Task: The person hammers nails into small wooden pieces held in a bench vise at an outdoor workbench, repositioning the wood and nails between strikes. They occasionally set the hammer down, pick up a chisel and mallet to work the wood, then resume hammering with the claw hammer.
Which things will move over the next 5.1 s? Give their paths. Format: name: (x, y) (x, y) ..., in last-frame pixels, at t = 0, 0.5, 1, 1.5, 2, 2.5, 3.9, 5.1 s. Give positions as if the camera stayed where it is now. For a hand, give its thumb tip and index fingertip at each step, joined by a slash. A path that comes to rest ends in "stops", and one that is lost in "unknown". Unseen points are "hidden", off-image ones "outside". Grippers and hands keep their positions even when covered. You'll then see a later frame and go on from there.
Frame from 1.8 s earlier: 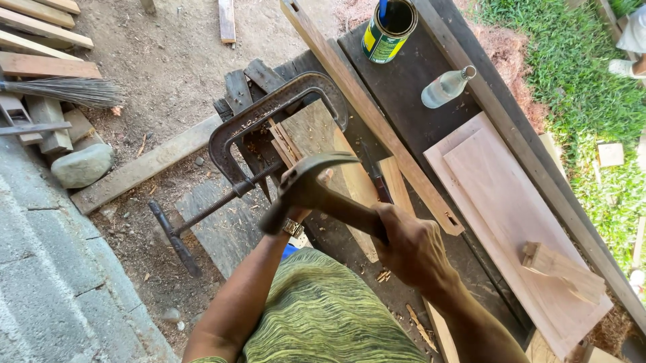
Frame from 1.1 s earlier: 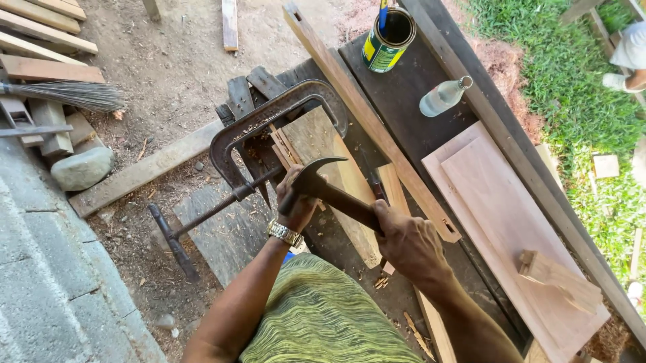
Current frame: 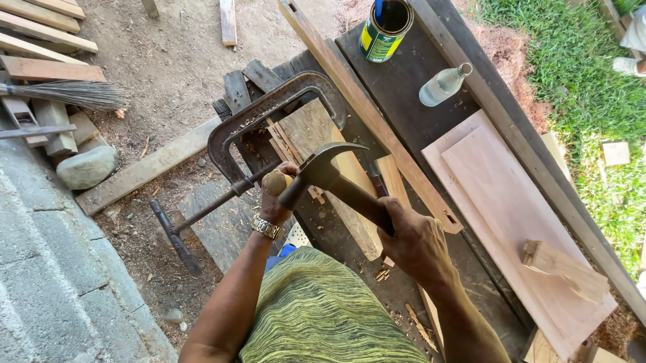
claw hammer: (349, 192) (346, 198) (336, 205) (338, 203) (337, 201) (342, 202) (346, 203) (345, 207)
left hand: (307, 180)/(302, 177) (312, 189)/(301, 173) (315, 185)/(315, 178) (324, 184)/(322, 180) (325, 184)/(325, 179) (319, 193)/(315, 183) (316, 191)/(309, 174) (307, 190)/(301, 173)

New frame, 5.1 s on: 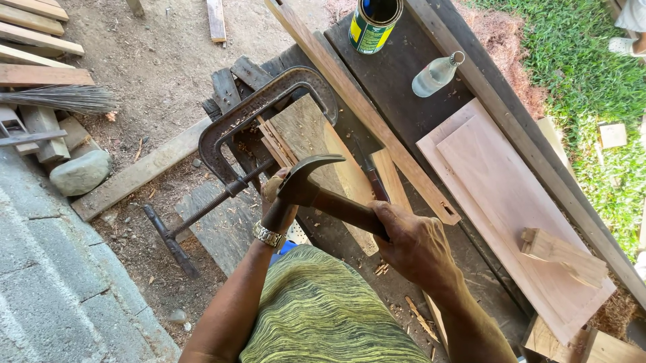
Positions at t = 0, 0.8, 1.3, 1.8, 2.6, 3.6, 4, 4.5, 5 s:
claw hammer: (337, 206) (323, 212) (329, 204) (331, 208) (375, 189) (337, 215) (341, 213) (347, 218) (347, 218)
wide chisel with light wooden handle: (273, 190) hidden hidden hidden (248, 167) (246, 142) (274, 207) (282, 235) (275, 248)
narrow chisel with dark red handle: (376, 182) (376, 182) (376, 182) (376, 182) (376, 182) (376, 182) (376, 182) (365, 193) (373, 191)
left hand: (300, 188)/(293, 172) (314, 192)/(313, 185) (323, 188)/(323, 184) (322, 187)/(321, 184) (277, 168)/(273, 153) (261, 145)/(251, 134) (295, 208)/(296, 197) (300, 243)/(301, 232) (290, 253)/(291, 241)
right hand: (375, 227)/(369, 205) (365, 224)/(364, 212) (367, 223)/(369, 211) (375, 221)/(373, 209) (382, 230)/(391, 212) (347, 240)/(363, 233) (351, 240)/(365, 227) (376, 210)/(387, 202) (395, 208)/(388, 209)

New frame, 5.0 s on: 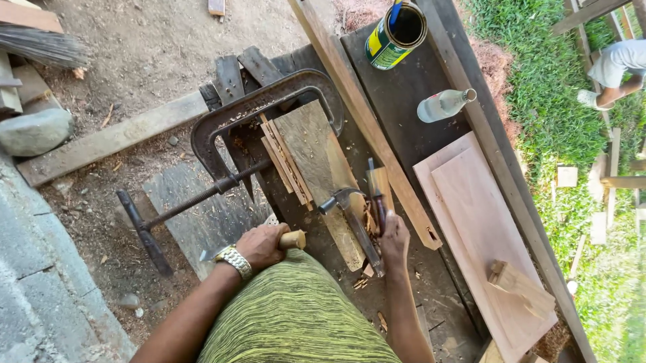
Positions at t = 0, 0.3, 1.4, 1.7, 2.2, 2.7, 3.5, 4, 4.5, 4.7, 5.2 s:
wide chisel with light wooden handle: (268, 244) (291, 225) (299, 257) (298, 255) (295, 246) (275, 249) (268, 249) (260, 244) (261, 242) (270, 239) (288, 224)
narrow chisel with dark red handle: (378, 202) (375, 231) (321, 233) (320, 232) (315, 218) (315, 222) (296, 174) (296, 175) (306, 172) (305, 193) (299, 190)
left hand: (282, 252)/(284, 239) (319, 230)/(310, 224) (303, 268)/(324, 236) (303, 266)/(322, 231) (302, 257)/(314, 218) (285, 259)/(295, 232) (278, 258)/(288, 237) (271, 252)/(281, 228) (273, 249)/(283, 230) (281, 245)/(292, 214) (304, 231)/(308, 187)
right hand: (390, 220)/(382, 220) (377, 247)/(380, 242) (331, 256)/(333, 243) (329, 252)/(330, 239) (323, 234)/(323, 226) (324, 229)/(322, 223) (307, 191)/(306, 187) (300, 179)/(300, 176) (318, 189)/(316, 177) (314, 210)/(313, 199) (312, 202)/(309, 195)

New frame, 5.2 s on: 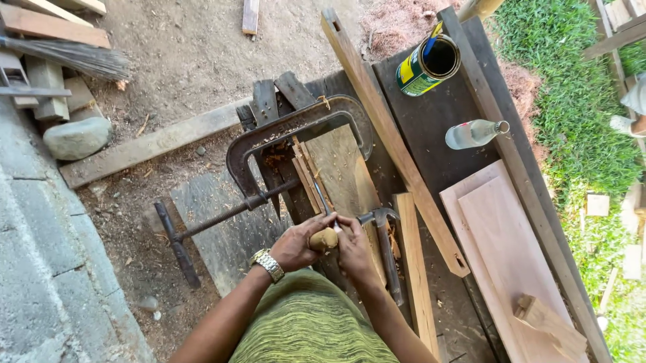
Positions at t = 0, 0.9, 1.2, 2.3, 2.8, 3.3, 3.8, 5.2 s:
wide chisel with light wooden handle: (311, 243) (310, 215) (310, 214) (312, 219) (310, 210) (304, 201) (305, 210) (315, 215)
narrow chisel with dark red handle: (328, 213) (319, 191) (317, 186) (318, 195) (315, 185) (312, 174) (312, 182) (421, 252)
left hand: (326, 250)/(333, 207) (328, 233)/(330, 195) (327, 228)/(329, 196) (326, 220)/(327, 197) (321, 209)/(328, 184) (320, 210)/(323, 197) (322, 208)/(325, 192) (338, 224)/(343, 199)
right hand: (335, 222)/(332, 214) (330, 208)/(327, 202) (329, 209)/(325, 203) (326, 208)/(321, 202) (325, 194)/(320, 190) (324, 196)/(320, 189) (323, 195)/(322, 187) (416, 271)/(422, 263)

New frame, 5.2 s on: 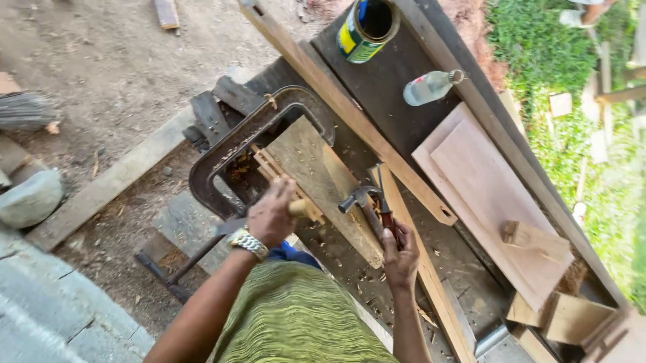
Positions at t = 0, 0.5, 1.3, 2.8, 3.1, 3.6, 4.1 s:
claw hammer: (372, 219) (372, 219) (350, 216) (357, 217) stops
wide chisel with light wooden handle: (273, 215) (283, 241) (218, 182) (237, 151) stops
narrow chisel with dark red handle: (387, 214) (423, 230) (416, 267) stops
left hand: (299, 216)/(295, 190) (303, 249)/(308, 231) (259, 163)/(246, 153) (256, 157)/(253, 138) (258, 156)/(251, 137) (263, 151)/(252, 138) (266, 152)/(251, 138)
right hand: (389, 233)/(394, 223) (421, 237)/(431, 222) (346, 247)/(353, 230) (353, 240)/(364, 237) stops

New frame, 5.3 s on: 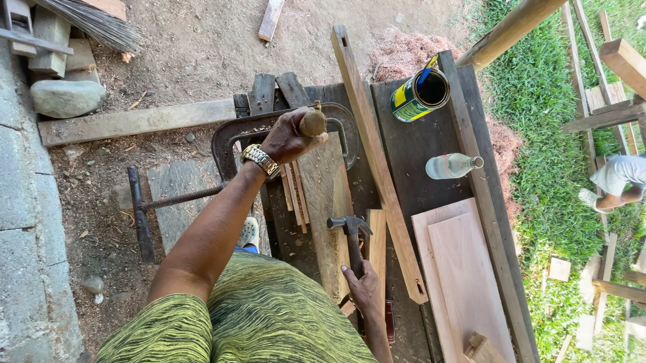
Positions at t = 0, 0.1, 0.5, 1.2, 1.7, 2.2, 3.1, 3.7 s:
claw hammer: (354, 250) (354, 250) (357, 250) (381, 175) (353, 141) (343, 138) (345, 142) (340, 150)
wide chisel with light wooden handle: (307, 126) (306, 125) (304, 122) (305, 119) (305, 121) (300, 123) (294, 134) (312, 160)
left hand: (328, 138)/(321, 123) (327, 137)/(322, 123) (324, 133)/(321, 121) (322, 130)/(318, 123) (322, 133)/(323, 120) (322, 135)/(321, 123) (314, 137)/(310, 123) (320, 141)/(319, 130)
right hand: (343, 267)/(352, 269) (343, 268)/(352, 269) (346, 267)/(355, 268) (364, 198)/(376, 191) (345, 166)/(363, 138) (346, 162)/(364, 128) (346, 168)/(365, 128) (346, 182)/(358, 141)

